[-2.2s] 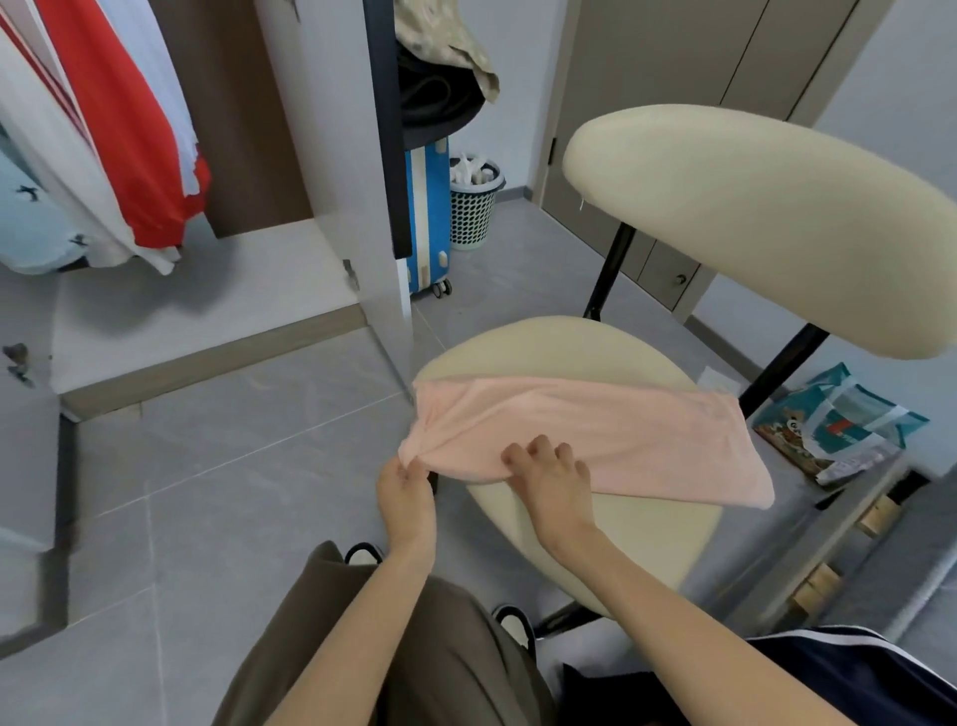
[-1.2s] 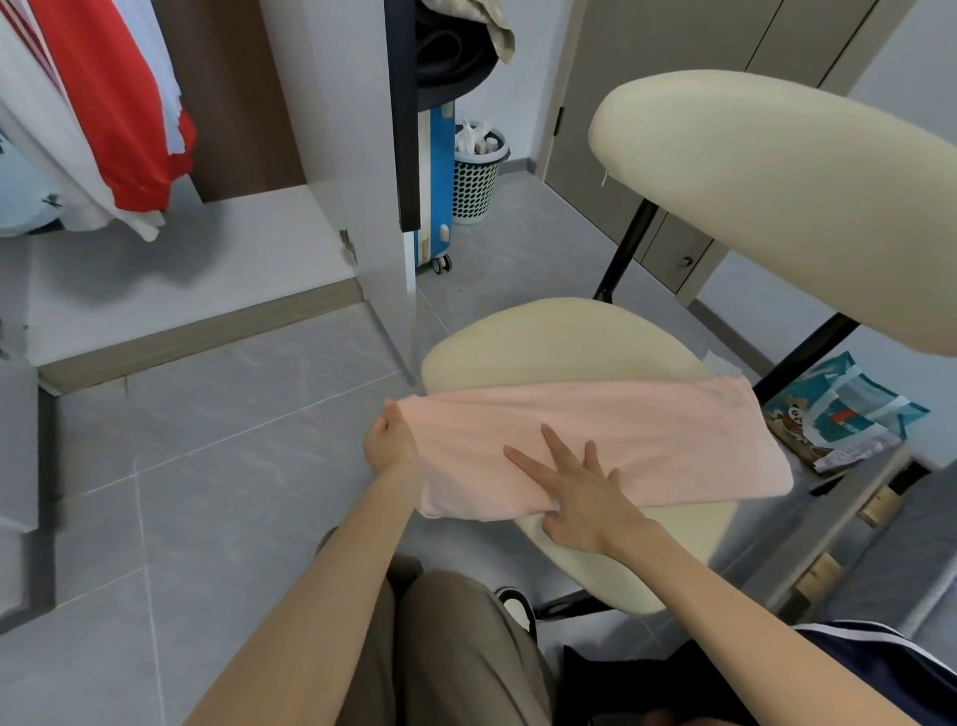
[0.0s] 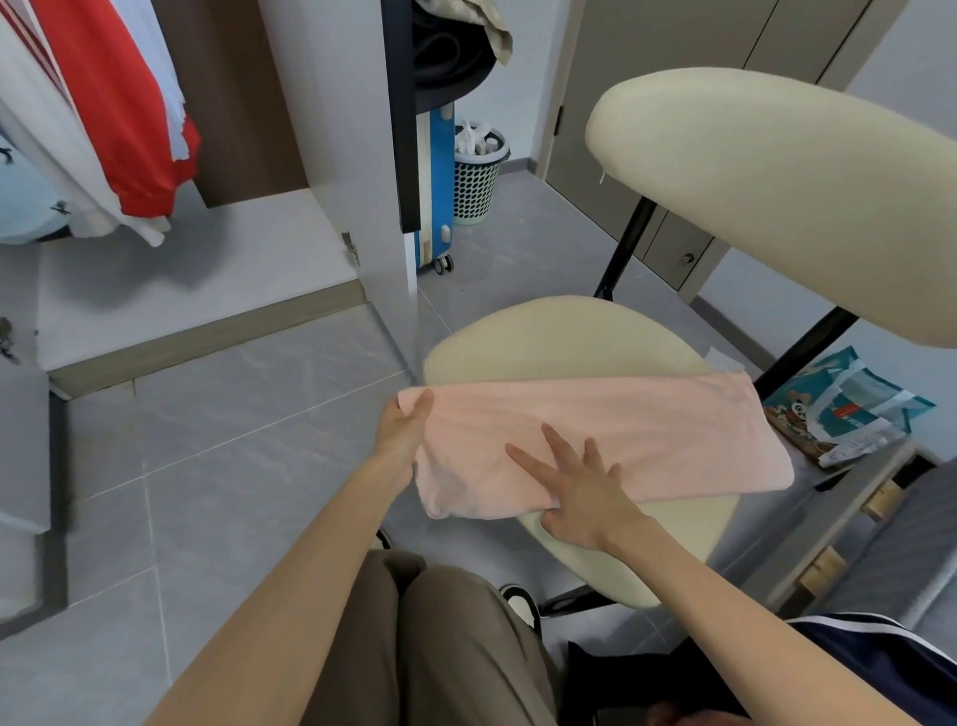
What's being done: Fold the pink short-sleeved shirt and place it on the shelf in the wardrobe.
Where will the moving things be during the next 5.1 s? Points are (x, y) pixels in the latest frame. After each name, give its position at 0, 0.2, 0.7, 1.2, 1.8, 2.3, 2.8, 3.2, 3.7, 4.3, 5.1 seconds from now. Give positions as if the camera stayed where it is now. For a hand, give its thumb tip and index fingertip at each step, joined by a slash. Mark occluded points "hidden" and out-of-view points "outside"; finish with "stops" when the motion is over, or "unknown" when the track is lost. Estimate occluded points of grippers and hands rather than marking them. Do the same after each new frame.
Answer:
pink short-sleeved shirt: (595, 442) (606, 444) (596, 441) (598, 452) (650, 507) (657, 501) (710, 456) (793, 176) (675, 494) (708, 549) (649, 499)
left hand: (428, 393)/(425, 398) (424, 404)/(412, 374) (550, 427)/(548, 397) (564, 432)/(560, 405) (613, 457)/(576, 430) (635, 459)/(603, 455) (696, 303)/(683, 304) (781, 80)/(755, 53) (657, 539)/(628, 541) (645, 575)/(652, 508) (613, 452)/(581, 415)
right hand: (548, 513)/(512, 445) (555, 515)/(517, 450) (634, 499)/(631, 470) (626, 478)/(651, 443) (707, 494)/(741, 488) (702, 459)/(702, 471) (834, 313)/(809, 321) (945, 144)/(930, 125) (751, 537)/(741, 556) (765, 598)/(779, 516) (720, 473)/(752, 436)

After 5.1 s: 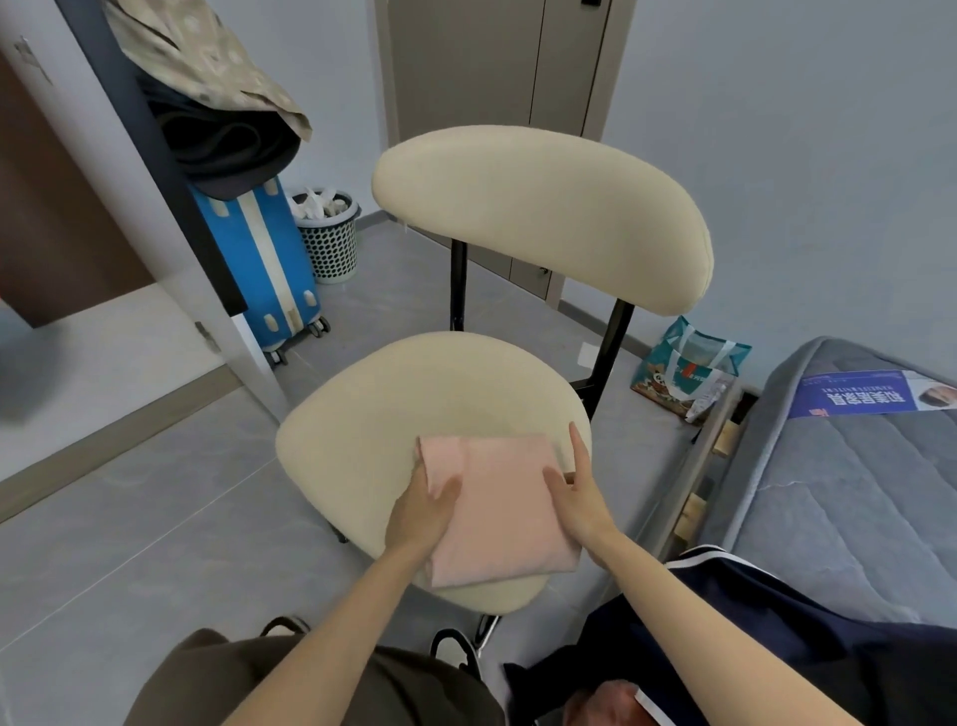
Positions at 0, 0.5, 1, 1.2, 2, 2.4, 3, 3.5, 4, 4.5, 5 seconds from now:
pink short-sleeved shirt: (498, 507) (488, 514) (492, 513) (492, 512) (269, 414) (94, 331) hidden hidden hidden hidden outside
left hand: (456, 474)/(427, 447) (463, 484)/(454, 447) (463, 495)/(420, 469) (459, 484)/(424, 460) (197, 391)/(165, 349) (4, 304)/outside unknown
right hand: (549, 465)/(570, 424) (511, 480)/(502, 447) (524, 478)/(538, 452) (523, 473)/(541, 445) (311, 362)/(346, 303) (126, 271)/(173, 224) unknown

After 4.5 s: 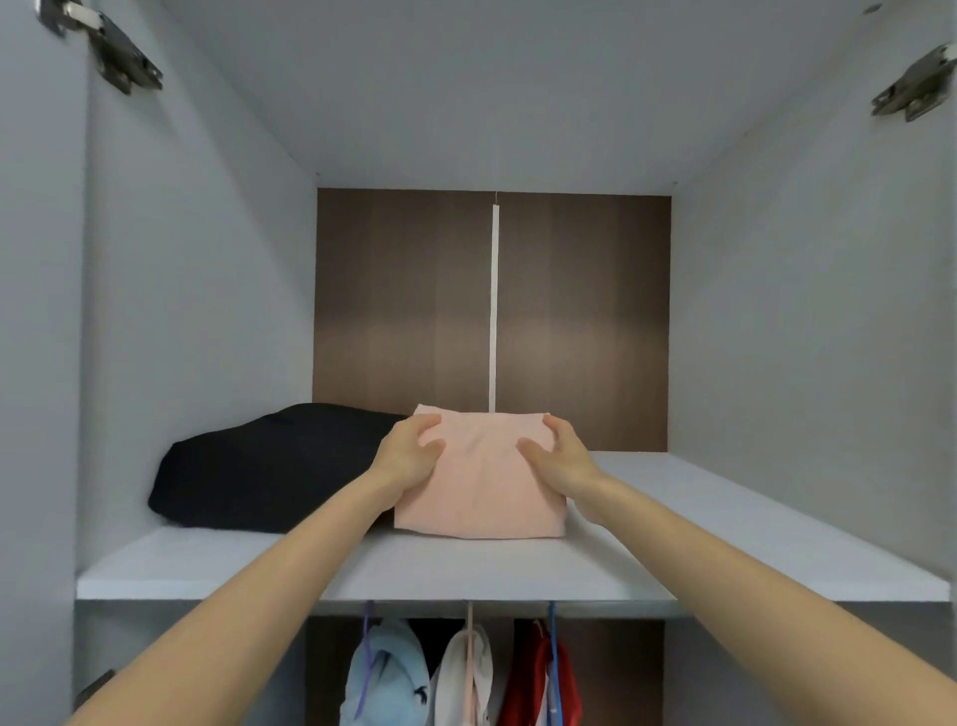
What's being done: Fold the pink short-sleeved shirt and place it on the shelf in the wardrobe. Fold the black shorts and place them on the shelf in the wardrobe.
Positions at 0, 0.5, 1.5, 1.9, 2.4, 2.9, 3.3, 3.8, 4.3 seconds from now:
pink short-sleeved shirt: (481, 473) (482, 499) (469, 499) stops
left hand: (435, 439)/(435, 413) (461, 469)/(458, 482) (521, 558)/(504, 486) outside unknown
right hand: (521, 436)/(545, 413) (509, 463)/(506, 468) (613, 553)/(593, 510) outside unknown

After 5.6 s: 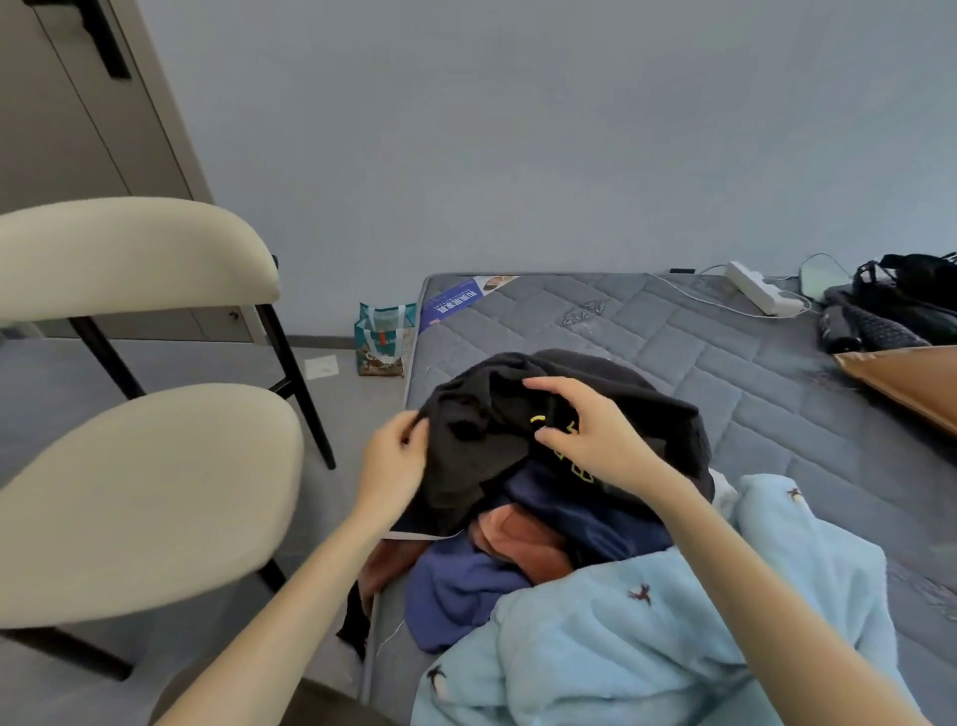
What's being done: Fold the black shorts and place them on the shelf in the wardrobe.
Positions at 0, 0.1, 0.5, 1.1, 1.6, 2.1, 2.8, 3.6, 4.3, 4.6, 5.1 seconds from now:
black shorts with yellow print: (546, 427) (535, 429) (470, 396) (141, 416) outside outside outside outside outside outside outside
left hand: (423, 421)/(433, 423) (389, 396)/(398, 388) (279, 284)/(304, 288) outside outside unknown
right hand: (536, 435)/(523, 383) (562, 472)/(559, 400) (583, 345)/(559, 314) (137, 188)/(71, 156) outside outside outside outside outside outside outside

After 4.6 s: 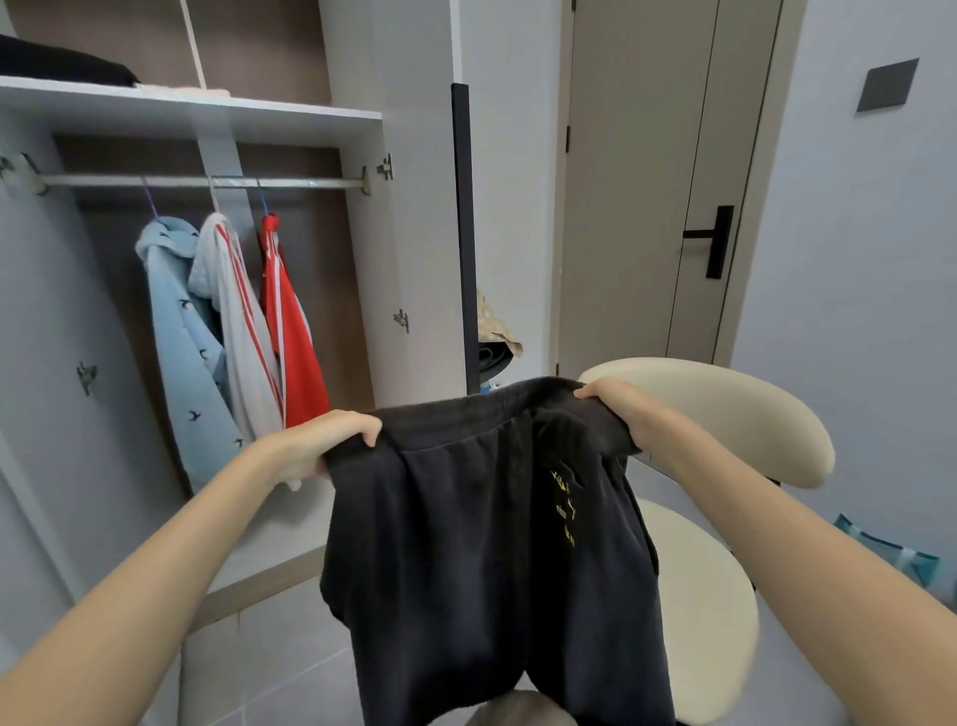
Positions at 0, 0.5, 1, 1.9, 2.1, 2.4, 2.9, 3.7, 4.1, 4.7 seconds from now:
black shorts with yellow print: (493, 554) (487, 538) (494, 562) (511, 534) (495, 548) (510, 543) (460, 551) (519, 369) (618, 517) (653, 595)
left hand: (379, 449)/(390, 450) (411, 366)/(411, 388) (460, 403)/(465, 411) (424, 445)/(398, 416) (413, 449)/(412, 424) (427, 441)/(403, 442) (398, 396)/(377, 381) (499, 297)/(485, 278) (608, 518)/(587, 497) (712, 631)/(680, 614)
right hand: (575, 395)/(575, 409) (532, 374)/(531, 390) (480, 393)/(471, 400) (538, 409)/(520, 380) (542, 403)/(527, 374) (552, 402)/(538, 375) (542, 400)/(525, 389) (591, 315)/(587, 291) (704, 508)/(692, 492) (804, 601)/(791, 586)

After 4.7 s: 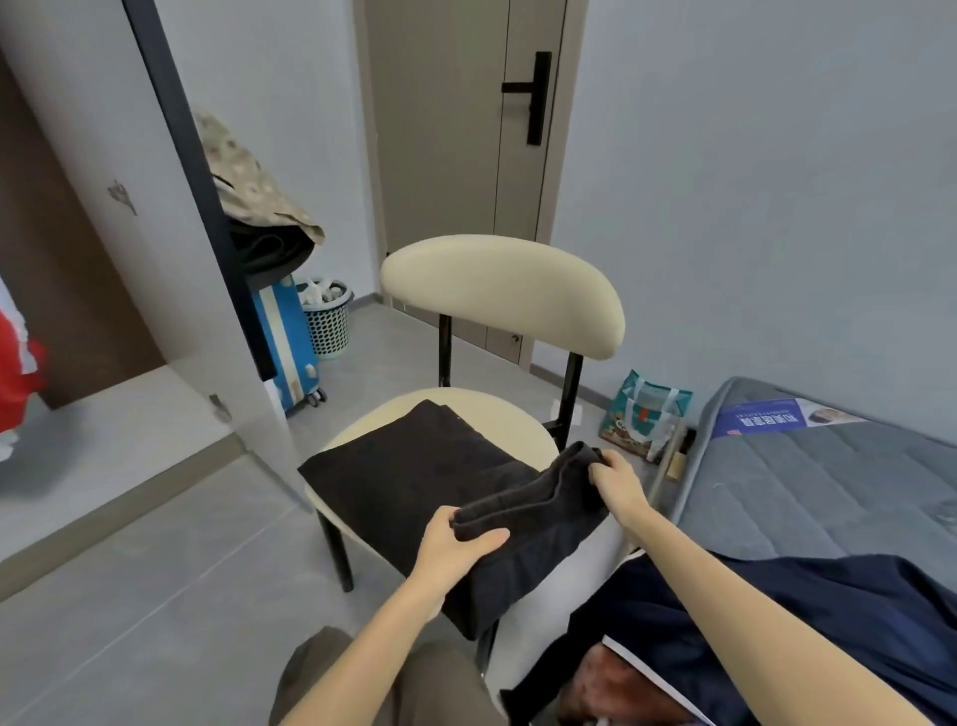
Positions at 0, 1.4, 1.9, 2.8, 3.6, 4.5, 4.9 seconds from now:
black shorts with yellow print: (456, 501) (438, 492) (444, 494) (476, 490) (472, 498) (474, 511) (473, 508)
left hand: (508, 529)/(481, 517) (518, 583)/(482, 506) (475, 584)/(494, 524) (422, 447)/(415, 430) (460, 469)/(447, 446) (448, 476)/(422, 468) (456, 470)/(429, 451)
right hand: (593, 472)/(584, 459) (522, 500)/(542, 475) (533, 499)/(549, 469) (510, 464)/(500, 449) (496, 488)/(502, 459) (494, 480)/(526, 468) (488, 473)/(516, 455)

